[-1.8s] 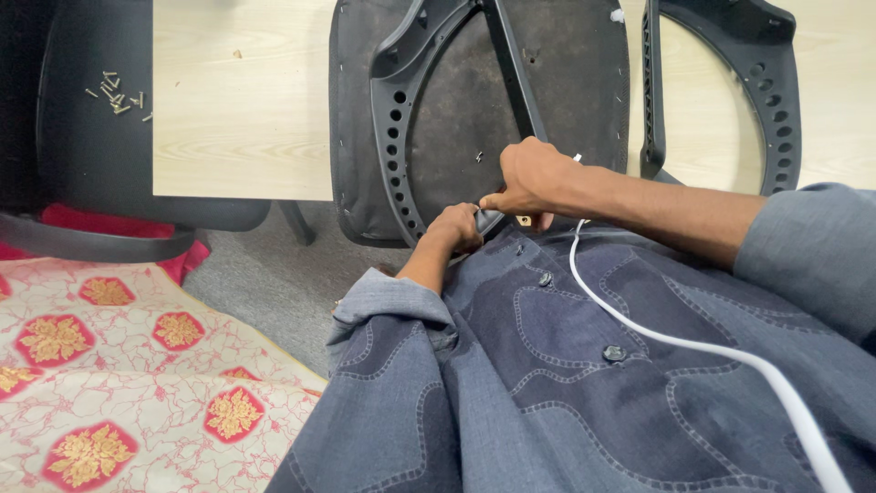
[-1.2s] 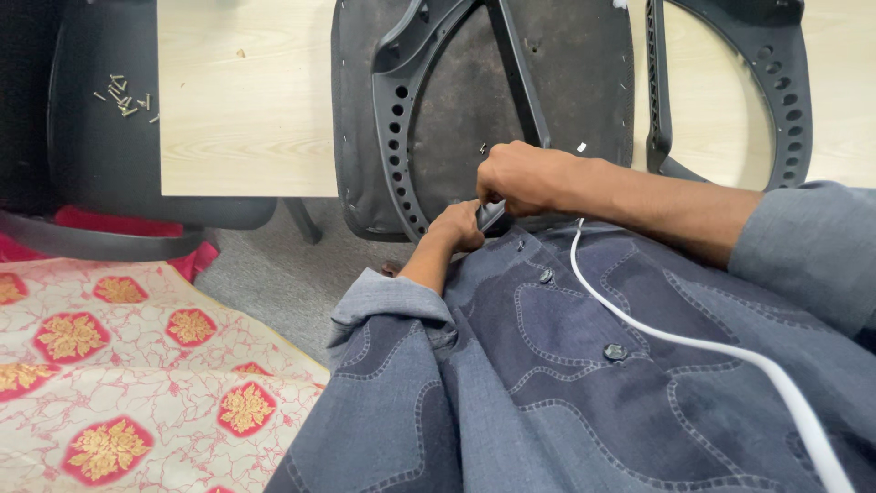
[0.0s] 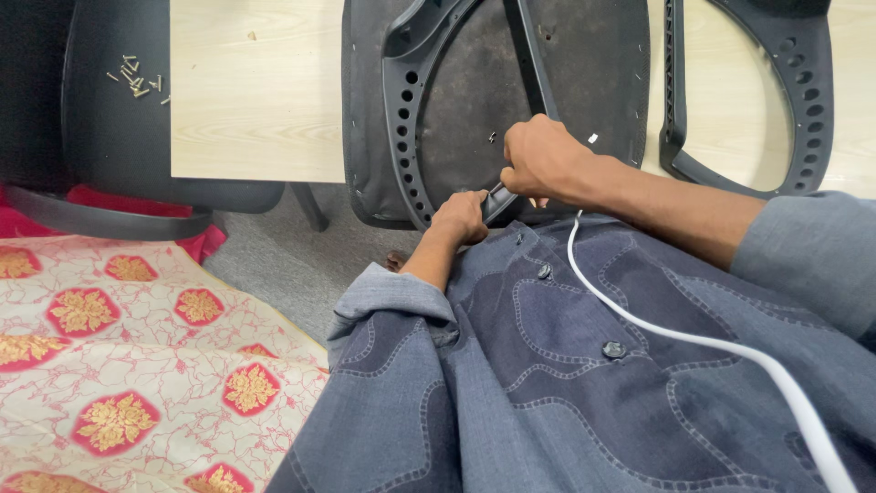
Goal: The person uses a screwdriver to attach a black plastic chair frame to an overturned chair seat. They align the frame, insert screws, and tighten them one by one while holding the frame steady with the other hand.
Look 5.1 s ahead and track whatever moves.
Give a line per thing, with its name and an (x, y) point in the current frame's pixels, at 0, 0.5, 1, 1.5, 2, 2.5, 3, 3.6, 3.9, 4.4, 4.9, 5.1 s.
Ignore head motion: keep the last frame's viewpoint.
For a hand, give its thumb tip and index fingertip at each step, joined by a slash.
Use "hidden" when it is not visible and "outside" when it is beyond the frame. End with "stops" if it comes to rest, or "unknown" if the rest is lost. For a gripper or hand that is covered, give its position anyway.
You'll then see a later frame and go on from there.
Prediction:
red and black screwdriver: (501, 183) (496, 184) (490, 185) (484, 186) (495, 169) (481, 182) (483, 180) (484, 192) (486, 193) (490, 190) (490, 185) (495, 184)
left hand: (476, 227)/(485, 192) (476, 229)/(485, 197) (472, 230)/(486, 198) (470, 232)/(488, 205) (488, 227)/(480, 211) (483, 221)/(477, 198) (473, 222)/(474, 206) (473, 223)/(475, 204) (475, 227)/(474, 206) (476, 240)/(459, 218) (467, 244)/(458, 222) (470, 232)/(449, 202)
right hand: (516, 172)/(527, 180) (510, 179)/(496, 180) (484, 182)/(494, 167) (509, 191)/(477, 181) (487, 172)/(487, 152) (492, 198)/(465, 178) (487, 197)/(485, 182) (480, 179)/(500, 166) (495, 186)/(487, 176) (480, 185)/(501, 166) (497, 189)/(477, 173) (501, 200)/(482, 164)

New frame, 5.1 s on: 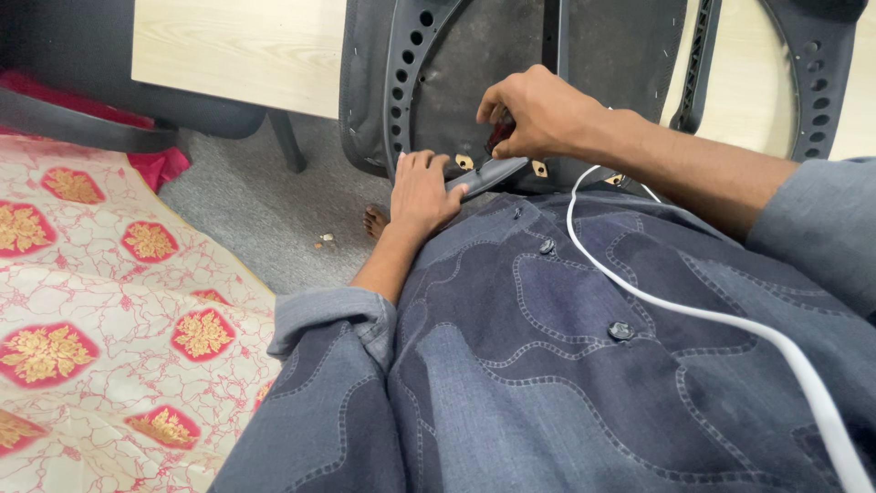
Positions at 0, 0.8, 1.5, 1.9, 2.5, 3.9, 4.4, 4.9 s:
black plastic armrest frame with holes: (413, 38) (405, 50) (397, 39) (374, 36) (382, 61) (384, 65) (390, 66) (395, 65)
red and black screwdriver: (498, 136) (508, 126) (503, 91) (472, 58) (464, 62) (455, 62) (459, 69) (461, 76)
small black screw: hidden (475, 160) (464, 145) (437, 138) (429, 161) (430, 168) (432, 173) (433, 176)
left hand: (463, 190)/(445, 158) (428, 166)/(396, 198) (439, 161)/(433, 154) (417, 162)/(406, 130) (389, 159)/(392, 154) (393, 170)/(405, 179) (396, 175)/(406, 186) (402, 177)/(408, 187)
right hand: (502, 153)/(487, 113) (513, 118)/(517, 103) (488, 72)/(504, 64) (471, 49)/(476, 21) (456, 32)/(460, 21) (445, 32)/(442, 12) (438, 26)/(449, 40) (447, 32)/(448, 41)

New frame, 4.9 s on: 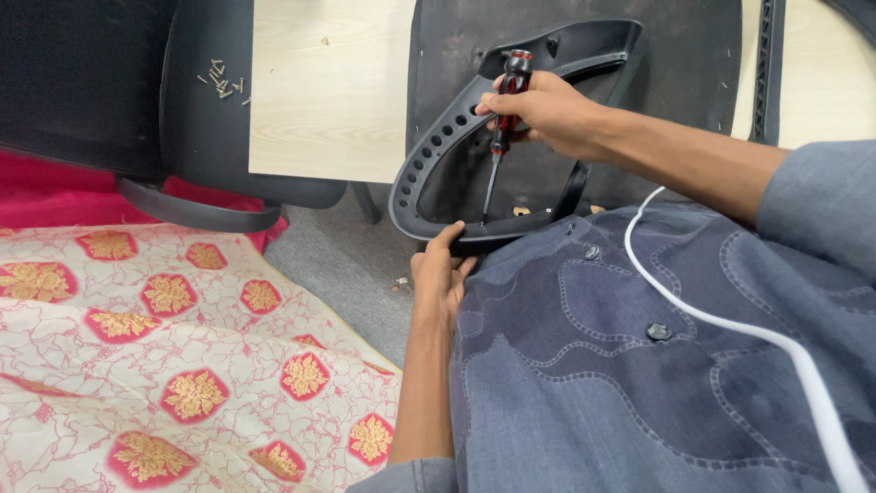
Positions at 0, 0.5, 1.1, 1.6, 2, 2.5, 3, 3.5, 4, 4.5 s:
black plastic armrest frame with holes: (445, 129) (444, 128) (446, 119) (455, 113) (457, 108) (461, 111) (460, 110) (451, 114) stops
red and black screwdriver: (502, 133) (506, 136) (511, 152) (523, 174) (536, 167) (568, 159) (581, 152) (598, 144) (602, 143) (588, 159)
small black screw: (483, 222) (481, 221) (476, 218) (485, 215) hidden hidden hidden hidden (530, 132) (530, 132)
left hand: (456, 224)/(462, 231) (464, 226)/(465, 231) (467, 229)/(467, 227) (477, 228)/(481, 239) (488, 220)/(482, 202) (491, 220)/(489, 219) (493, 212)/(486, 215) (519, 171)/(515, 189) (519, 173)/(512, 155) (524, 232)/(514, 202)
right hand: (487, 99)/(488, 105) (496, 123)/(494, 94) (510, 146)/(511, 121) (527, 184)/(518, 169) (548, 171)/(539, 152) (578, 165)/(573, 148) (593, 157)/(592, 139) (611, 148)/(613, 130) (613, 147)/(616, 128) (586, 164)/(590, 147)

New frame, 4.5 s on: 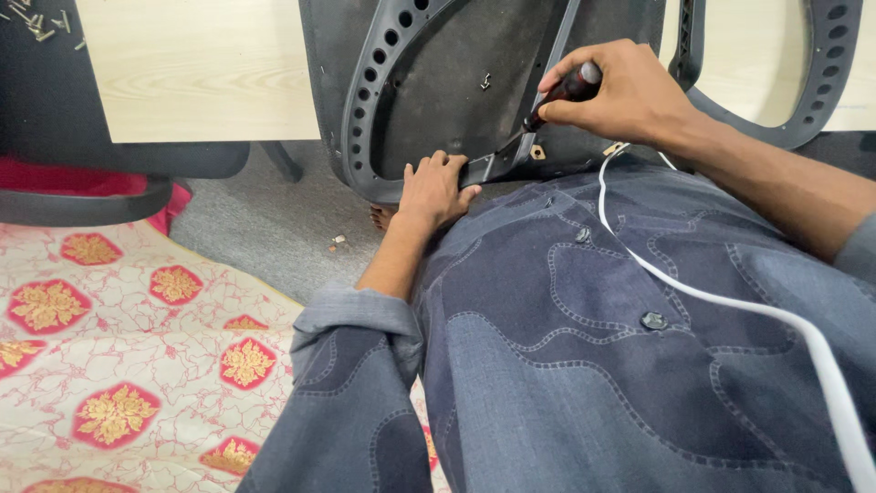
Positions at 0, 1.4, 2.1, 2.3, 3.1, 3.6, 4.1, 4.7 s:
black plastic armrest frame with holes: (378, 55) (378, 53) (377, 56) (380, 58) (382, 57) (382, 56) (395, 42) (403, 39)
red and black screwdriver: (547, 110) (531, 133) (523, 133) (521, 136) (511, 127) (507, 143) (521, 130) (516, 143)
left hand: (477, 191)/(462, 158) (461, 197)/(465, 154) (463, 192)/(461, 159) (462, 193)/(459, 162) (509, 158)/(502, 143) (514, 152)/(513, 142) (528, 156)/(513, 134) (516, 159)/(511, 148)
right hand: (546, 117)/(549, 94) (534, 143)/(511, 136) (528, 161)/(519, 101) (524, 142)/(537, 128) (504, 145)/(522, 134) (526, 155)/(502, 151) (517, 144)/(524, 131) (516, 160)/(499, 149)

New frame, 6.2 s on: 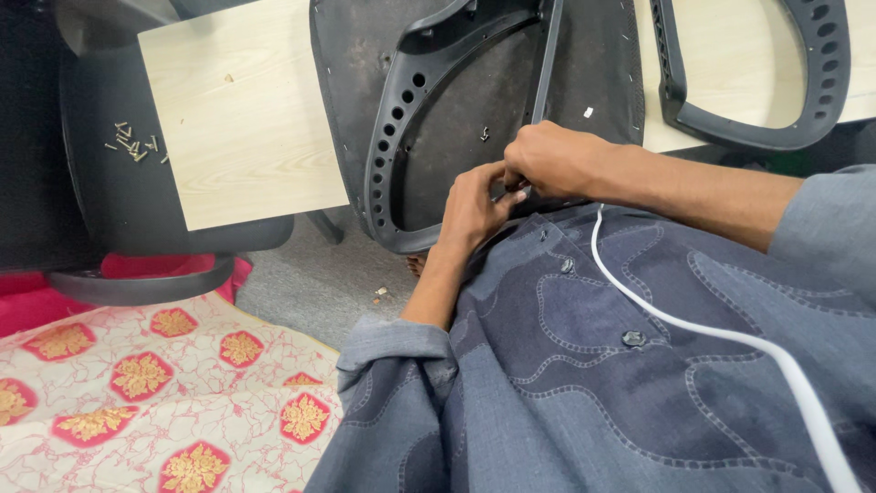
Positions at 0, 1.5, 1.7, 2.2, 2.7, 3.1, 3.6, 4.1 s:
black plastic armrest frame with holes: (405, 96) (407, 94) (406, 91) (401, 94) (403, 94) (404, 93) (391, 97) (381, 107)
left hand: (523, 194)/(516, 174) (521, 192)/(504, 173) (521, 192)/(510, 175) (515, 193)/(504, 174) (514, 192)/(505, 169) (515, 192)/(503, 177) (506, 174)/(523, 182) (499, 182)/(519, 187)
right hand: (533, 186)/(509, 184) (518, 183)/(504, 162) (519, 193)/(497, 174) (516, 191)/(506, 174) (509, 198)/(503, 174) (522, 190)/(511, 174) (523, 193)/(503, 174) (522, 169)/(531, 154)

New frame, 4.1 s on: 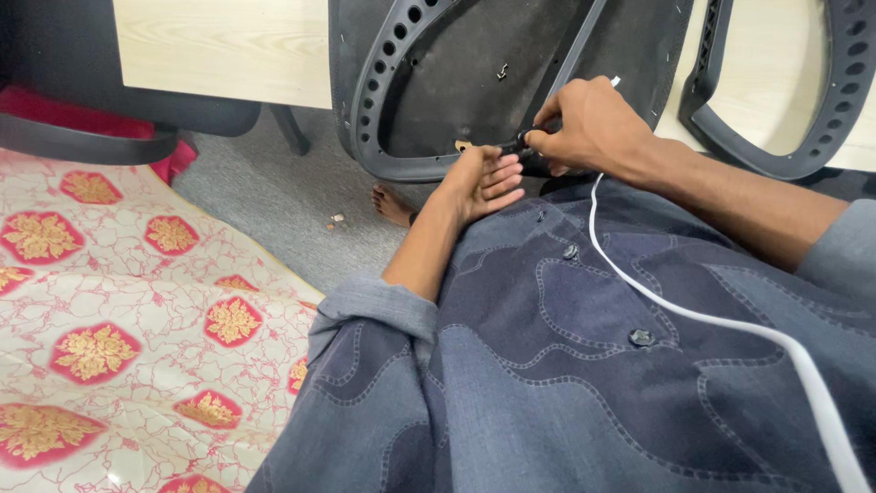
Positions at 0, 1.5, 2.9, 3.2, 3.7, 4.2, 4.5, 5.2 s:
black plastic armrest frame with holes: (396, 34) (374, 18) (361, 18) (360, 2) (359, 1) (356, 4) (355, 6) (355, 11)
red and black screwdriver: (528, 137) (506, 104) (495, 51) (492, 59) (502, 80) (508, 89) stops
small black screw: hidden hidden (442, 151) (437, 160) (437, 169) stops
left hand: (499, 150)/(516, 161) (445, 165)/(442, 155) (425, 158)/(411, 153) (427, 161)/(409, 153) (428, 168)/(404, 156) stops
right hand: (535, 136)/(546, 125) (499, 107)/(511, 81) (499, 35)/outside (484, 39)/(494, 17) (500, 69)/(506, 41) (511, 82)/(516, 34) (493, 77)/(508, 62) (505, 87)/(515, 51)

